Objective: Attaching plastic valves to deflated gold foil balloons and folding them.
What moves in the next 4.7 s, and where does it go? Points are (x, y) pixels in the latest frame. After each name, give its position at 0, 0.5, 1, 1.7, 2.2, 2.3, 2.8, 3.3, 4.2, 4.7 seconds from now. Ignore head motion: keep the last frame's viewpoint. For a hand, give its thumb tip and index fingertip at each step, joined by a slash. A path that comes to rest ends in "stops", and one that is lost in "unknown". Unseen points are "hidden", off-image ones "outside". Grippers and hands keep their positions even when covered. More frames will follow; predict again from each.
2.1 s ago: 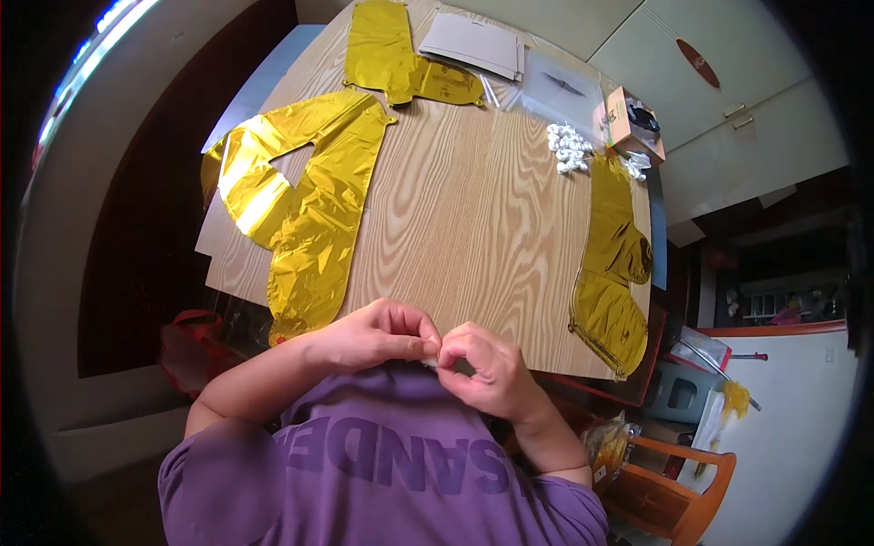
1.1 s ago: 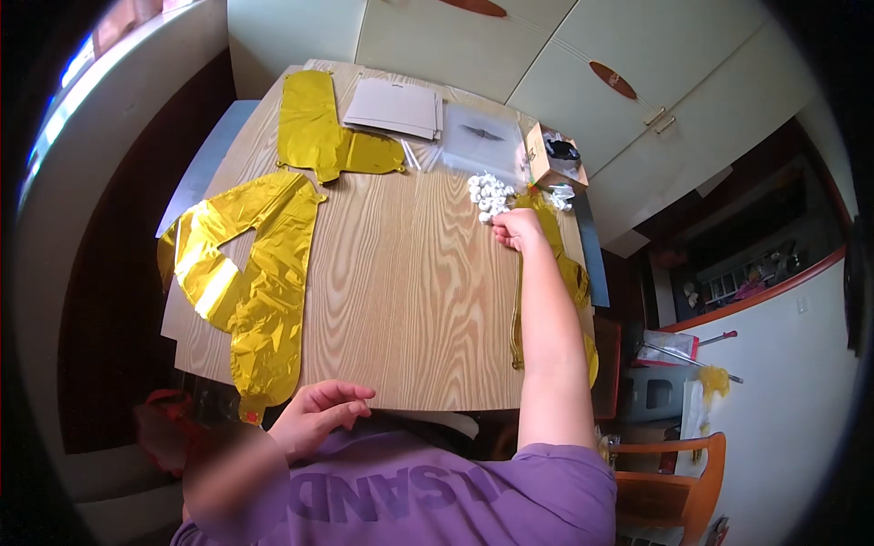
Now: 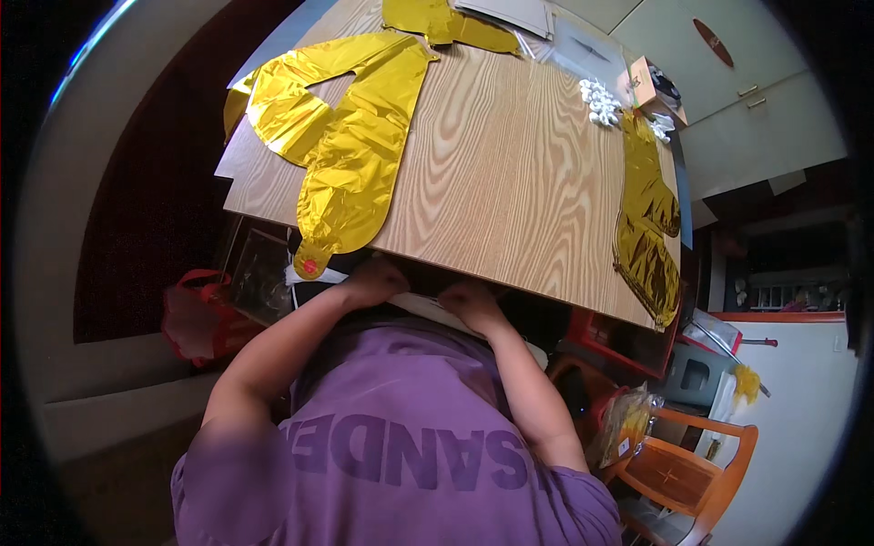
white ribbon coil: (423, 296) hidden hidden (430, 293) (451, 283) (465, 321) (448, 280) (450, 251) (493, 232) (434, 188)
left hand: (406, 288)/(404, 287) (414, 299)/(411, 294) (419, 281)/(421, 277) (414, 287)/(426, 276) (437, 295)/(456, 286) (448, 333)/(465, 333) (423, 266)/(441, 265) (430, 260)/(458, 252) (419, 253)/(441, 238) (429, 195)/(440, 193)
right hand: (441, 300)/(442, 298) (435, 300)/(436, 295) (435, 295)/(435, 293) (448, 296)/(442, 298) (463, 300)/(469, 292) (461, 279)/(465, 275) (460, 335)/(460, 331) (454, 315)/(461, 316) (569, 211)/(563, 223) (453, 308)/(453, 310)

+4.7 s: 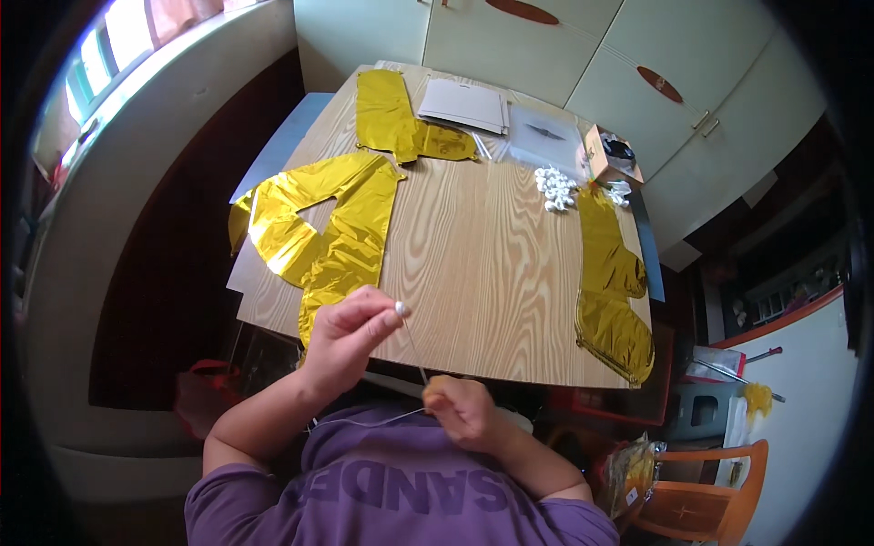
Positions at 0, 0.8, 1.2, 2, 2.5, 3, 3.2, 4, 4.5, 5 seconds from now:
white ribbon coil: (402, 310) (431, 370) (444, 388) (432, 356) (424, 335) (448, 382) (460, 397) (438, 352) (432, 360) (429, 337)
left hand: (397, 318)/(405, 316) (410, 376)/(426, 371) (429, 392)/(439, 385) (425, 376)/(435, 372) (413, 344)/(425, 335) (434, 391)/(442, 387) (441, 406)/(456, 400) (430, 360)/(438, 353) (429, 367)/(438, 360) (424, 346)/(438, 339)
right hand: (426, 400)/(428, 401) (445, 384)/(447, 382) (440, 364)/(441, 365) (443, 386)/(445, 388) (430, 423)/(432, 418) (445, 366)/(445, 366) (465, 356)/(467, 357) (437, 391)/(438, 391) (437, 364)/(442, 363) (434, 356)/(441, 364)

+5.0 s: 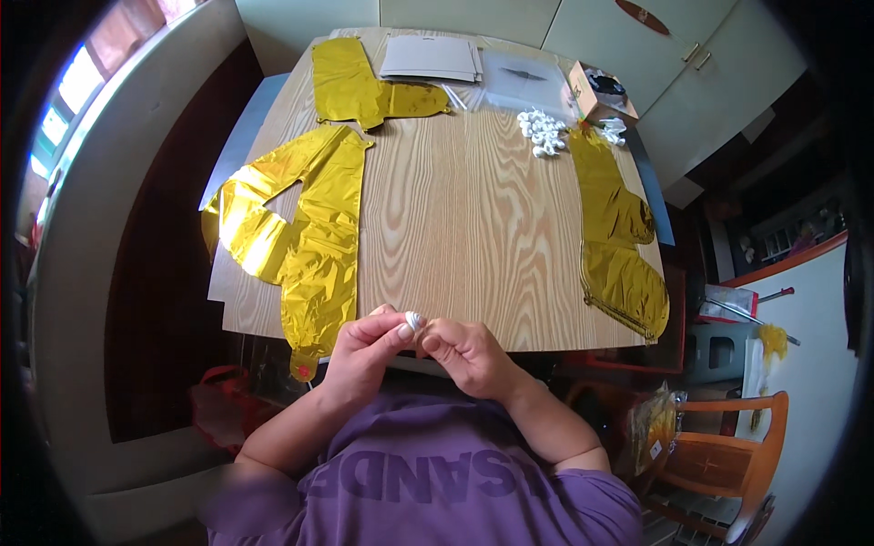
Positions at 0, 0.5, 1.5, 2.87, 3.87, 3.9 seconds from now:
white ribbon coil: (414, 321) (443, 342) (436, 352) hidden hidden hidden
left hand: (410, 331)/(425, 320) (434, 359)/(439, 342) (425, 357)/(437, 354) (419, 373)/(432, 366) (409, 344)/(406, 336) (411, 346)/(409, 337)
right hand: (421, 342)/(431, 347) (437, 361)/(460, 358) (443, 366)/(430, 338) (550, 162)/(555, 157) (441, 367)/(443, 362) (441, 367)/(443, 362)

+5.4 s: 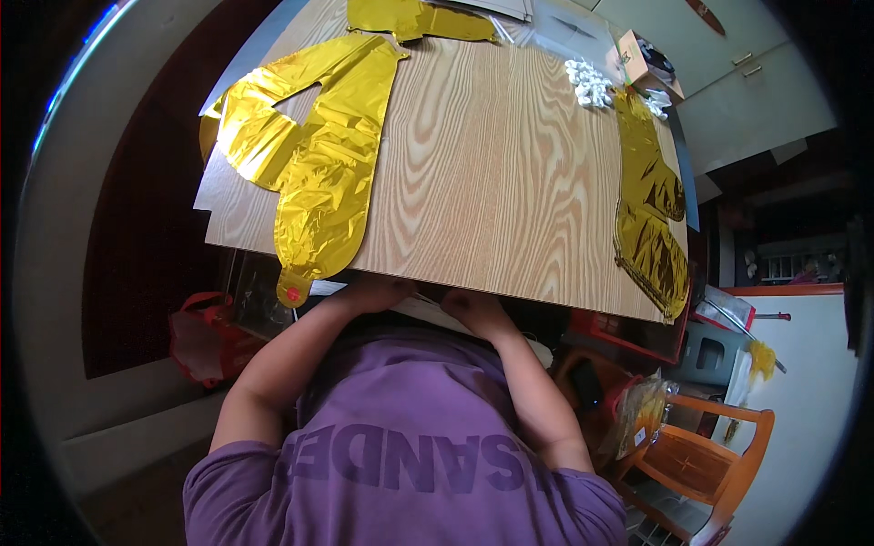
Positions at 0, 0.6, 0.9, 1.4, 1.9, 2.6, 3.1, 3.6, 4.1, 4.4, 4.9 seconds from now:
white ribbon coil: (426, 299) (428, 305) (429, 309) (433, 321) (451, 293) (427, 297) (456, 273) (458, 281) (441, 264) (420, 280) (454, 323)
left hand: (413, 285)/(410, 272) (416, 305)/(422, 298) (416, 351)/(427, 342) (405, 328)/(405, 326) (435, 320)/(445, 294) (424, 251)/(448, 260) (407, 267)/(423, 245) (434, 304)/(444, 306) (438, 275)/(451, 265) (413, 291)/(431, 289) (433, 331)/(448, 335)
right hand: (445, 305)/(447, 303) (436, 310)/(435, 305) (443, 330)/(442, 321) (450, 327)/(444, 332) (452, 308)/(452, 307) (435, 309)/(436, 309) (465, 289)/(471, 295) (499, 260)/(496, 277) (431, 328)/(437, 322) (429, 305)/(435, 307) (459, 310)/(461, 310)

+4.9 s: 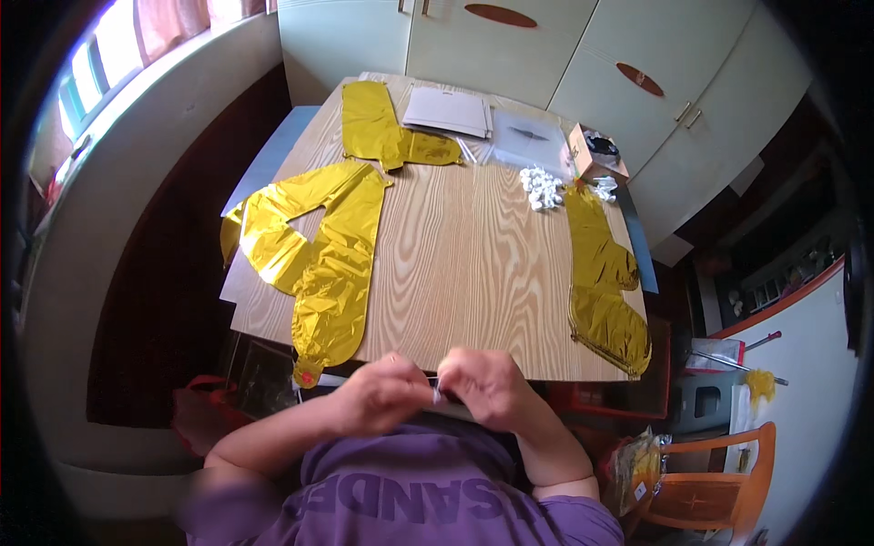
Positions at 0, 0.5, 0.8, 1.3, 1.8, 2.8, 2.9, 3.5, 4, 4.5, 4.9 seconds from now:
white ribbon coil: (437, 393) (411, 349) (420, 369) (406, 325) (423, 364) (448, 403) (421, 366) (404, 326) (440, 393) (429, 348) (423, 344)
left hand: (422, 401)/(433, 403) (399, 353)/(409, 347) (411, 376)/(425, 374) (400, 337)/(408, 333) (414, 377)/(423, 374) (429, 417)/(439, 415) (419, 378)/(429, 377) (401, 339)/(412, 335) (430, 395)/(442, 395) (427, 364)/(435, 361) (421, 358)/(425, 357)
right hand: (439, 382)/(442, 383) (418, 411)/(423, 411) (431, 403)/(434, 403) (416, 424)/(422, 423) (428, 391)/(432, 391) (452, 369)/(454, 369) (437, 374)/(437, 370) (422, 397)/(427, 395) (444, 348)/(449, 351) (433, 366)/(441, 360) (426, 358)/(438, 359)

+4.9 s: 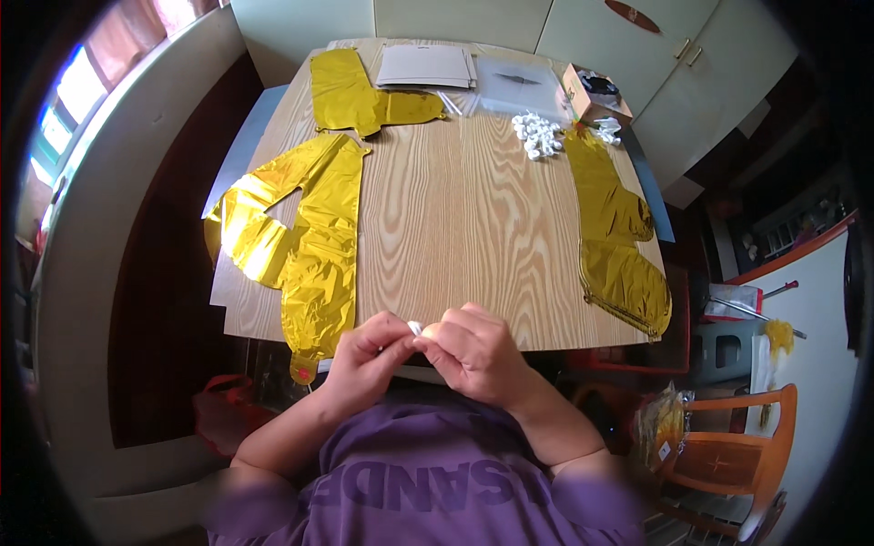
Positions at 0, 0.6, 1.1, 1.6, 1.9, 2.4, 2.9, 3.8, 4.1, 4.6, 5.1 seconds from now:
white ribbon coil: (415, 328) (430, 335) (437, 358) (437, 380) (441, 403) (449, 389) (511, 234) hidden hidden hidden hidden
left hand: (415, 342)/(421, 340) (424, 340)/(439, 340) (433, 366)/(441, 369) (434, 388)/(436, 390) (432, 401)/(439, 407) (438, 391)/(444, 393) (431, 332)/(445, 317) (382, 374)/(381, 366) (405, 369)/(403, 359) (404, 358)/(405, 356) (405, 360)/(405, 358)
right hand: (418, 344)/(431, 343) (444, 373)/(437, 355) (440, 355)/(441, 352) (445, 388)/(443, 370) (449, 408)/(454, 392) (455, 395)/(451, 381) (516, 227)/(514, 228) (486, 370)/(488, 366) (438, 374)/(441, 369) (437, 370)/(439, 366) (427, 361)/(429, 357)

